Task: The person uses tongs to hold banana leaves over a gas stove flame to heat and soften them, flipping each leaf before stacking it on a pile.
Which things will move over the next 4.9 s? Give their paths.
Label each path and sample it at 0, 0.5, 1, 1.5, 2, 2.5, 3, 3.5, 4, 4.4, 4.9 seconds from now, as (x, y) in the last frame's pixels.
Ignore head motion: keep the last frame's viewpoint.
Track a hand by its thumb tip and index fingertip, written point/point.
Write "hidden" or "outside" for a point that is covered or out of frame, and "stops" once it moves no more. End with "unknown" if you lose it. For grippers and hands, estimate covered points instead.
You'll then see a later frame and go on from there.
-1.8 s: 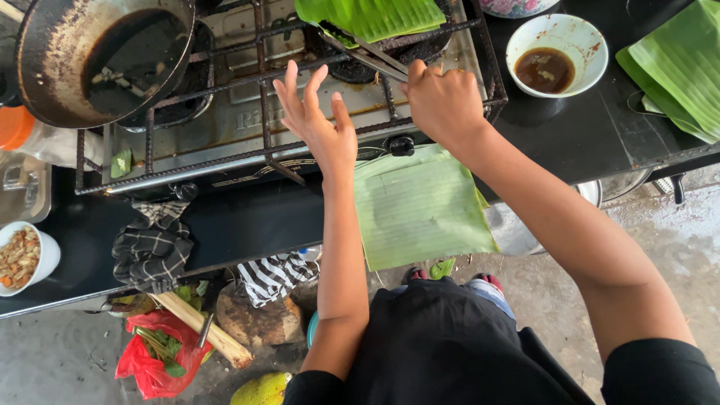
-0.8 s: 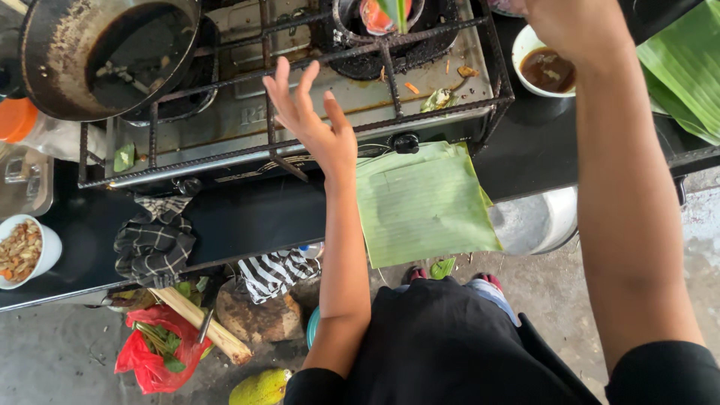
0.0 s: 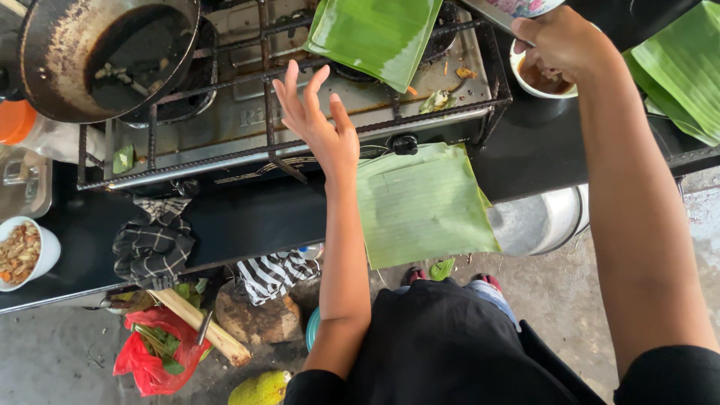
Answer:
metal tongs: (486, 11) (475, 10) (468, 6) (489, 6) (522, 8) (581, 39) outside outside (520, 143) (449, 149) (457, 138)
square banana leaf: (374, 36) (368, 35) (364, 37) (372, 36) (387, 35) (437, 27) (656, 98) (657, 109) stops
large banana leaf: (425, 207) (425, 207) (425, 207) (425, 207) (425, 207) (425, 207) (425, 207) (425, 207) (425, 207) (404, 192) (415, 205)
left hand: (333, 97)/(326, 71) (337, 96)/(331, 70) (337, 97)/(331, 70) (338, 98)/(333, 72) (342, 98)/(339, 72) (383, 99)/(383, 75) (541, 132)/(551, 110) (595, 174)/(613, 160) (390, 229)/(354, 206) (364, 197)/(330, 195) (363, 203)/(360, 209)
right hand: (518, 23)/(522, 47) (515, 22)/(520, 49) (511, 18)/(519, 48) (526, 14)/(531, 45) (547, 12)/(555, 43) (592, 64)/(613, 77) outside outside (587, 187)/(577, 196) (515, 186)/(511, 195) (520, 178)/(515, 188)

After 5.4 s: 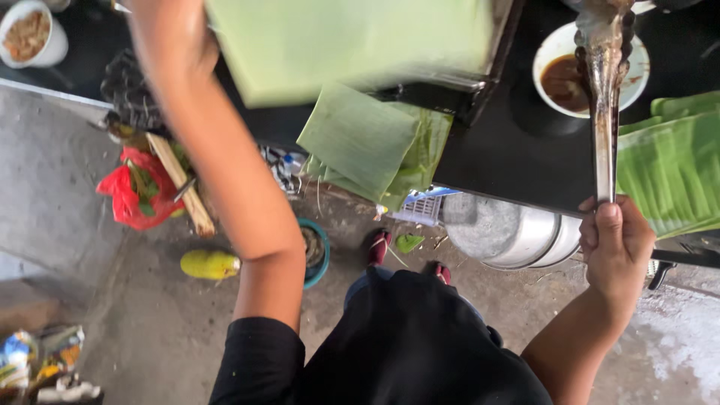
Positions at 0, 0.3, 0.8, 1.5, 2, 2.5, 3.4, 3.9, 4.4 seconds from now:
metal tongs: (604, 104) (620, 137) (502, 80) (464, 4) (427, 10) (437, 10) outside outside (546, 2)
large banana leaf: (349, 39) (381, 10) outside outside outside outside stops
left hand: (258, 7)/(253, 0) outside outside (361, 6)/outside (357, 8)/outside (347, 3)/outside (358, 14)/outside (360, 14)/outside (372, 21)/outside
right hand: (607, 203)/(586, 211) (617, 238)/(595, 241) (511, 158)/(547, 143) (498, 77)/(516, 53) (473, 87)/(478, 59) (470, 78)/(509, 69) outside/(503, 22) outside (570, 38)/(560, 79)

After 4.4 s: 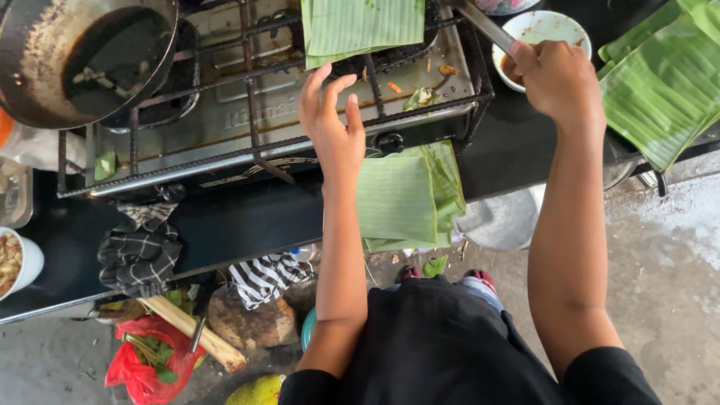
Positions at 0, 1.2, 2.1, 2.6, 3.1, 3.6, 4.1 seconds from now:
metal tongs: (481, 23) (456, 22) (443, 35) (443, 30) (434, 29) (424, 28) (431, 27)
large banana leaf: (363, 27) (362, 25) (354, 27) (346, 27) (342, 28) (337, 29) (345, 30)
left hand: (350, 97)/(351, 79) (339, 98)/(340, 81) (342, 94)/(343, 78) (336, 97)/(337, 80) (331, 100)/(330, 84) (333, 104)/(334, 89) (336, 103)/(338, 87)
right hand: (518, 41)/(522, 73) (500, 32)/(519, 59) (487, 46)/(500, 75) (483, 41)/(490, 62) unknown

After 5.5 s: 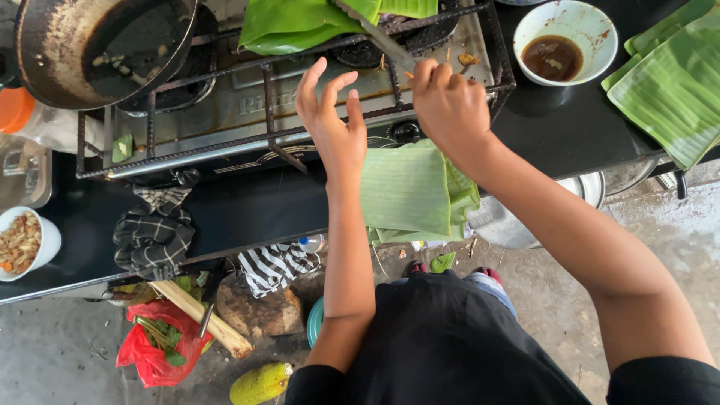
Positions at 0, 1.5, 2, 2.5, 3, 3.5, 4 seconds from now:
metal tongs: (379, 37) outside (446, 5) (452, 16) (470, 24) (509, 23) (693, 80)
large banana leaf: (306, 23) (400, 23) (377, 14) (377, 19) (385, 18) (400, 17) (568, 35)
left hand: (353, 93)/(355, 78) (349, 97)/(355, 91) (353, 100)/(359, 94) (367, 98)/(362, 80) (367, 95)/(362, 69) (370, 92)/(368, 66) (456, 82)/(465, 57)
right hand: (416, 74)/(438, 69) (569, 6)/(583, 26) (498, 35)/(503, 19) (500, 58)/(511, 30) (521, 64)/(529, 36) (562, 59)/(582, 48) outside

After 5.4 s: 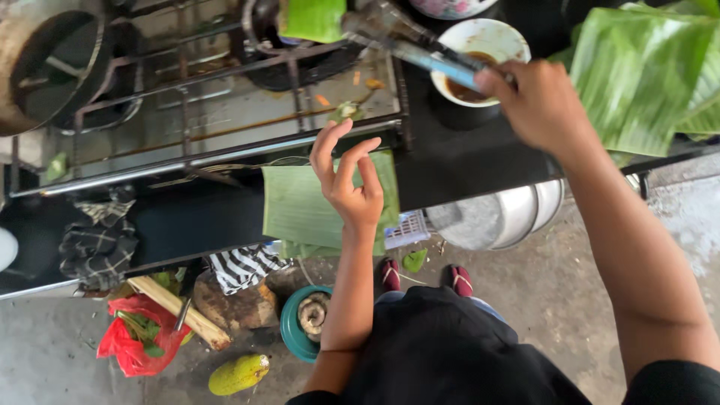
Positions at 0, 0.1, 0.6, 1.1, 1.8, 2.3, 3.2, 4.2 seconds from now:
metal tongs: (425, 52) (401, 34) (387, 18) (418, 49) (468, 99) (690, 158) (664, 145) (436, 161)
narrow banana leaf strip: (314, 19) (310, 20) (305, 22) (317, 27) (340, 36) (602, 84) hidden hidden
pale ribbed banana leaf: (309, 206) (309, 206) (309, 206) (309, 206) (309, 206) (309, 206) (309, 206) (325, 191)
left hand: (362, 154)/(375, 142) (332, 159)/(344, 149) (284, 160)/(293, 149) (282, 156)/(289, 144) (296, 176)/(305, 171) (420, 181)/(436, 184) (324, 195)/(323, 185) (359, 215)/(355, 189)
right hand: (479, 77)/(491, 79) (452, 43)/(468, 57) (441, 25)/(450, 45) unknown

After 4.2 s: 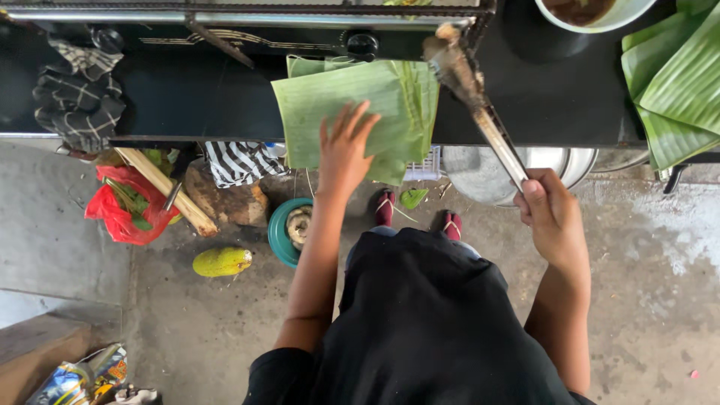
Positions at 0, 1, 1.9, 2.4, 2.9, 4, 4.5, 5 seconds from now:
metal tongs: (478, 109) (508, 106) outside outside hidden outside outside outside
pale ribbed banana leaf: (340, 113) outside outside outside hidden outside outside outside
left hand: (371, 151)/(375, 120) outside (281, 14)/outside (285, 5)/outside (272, 2)/outside (284, 12)/outside (285, 12)/outside (289, 9)/outside
right hand: (530, 180)/(518, 184) (553, 195)/(531, 194) outside outside unknown

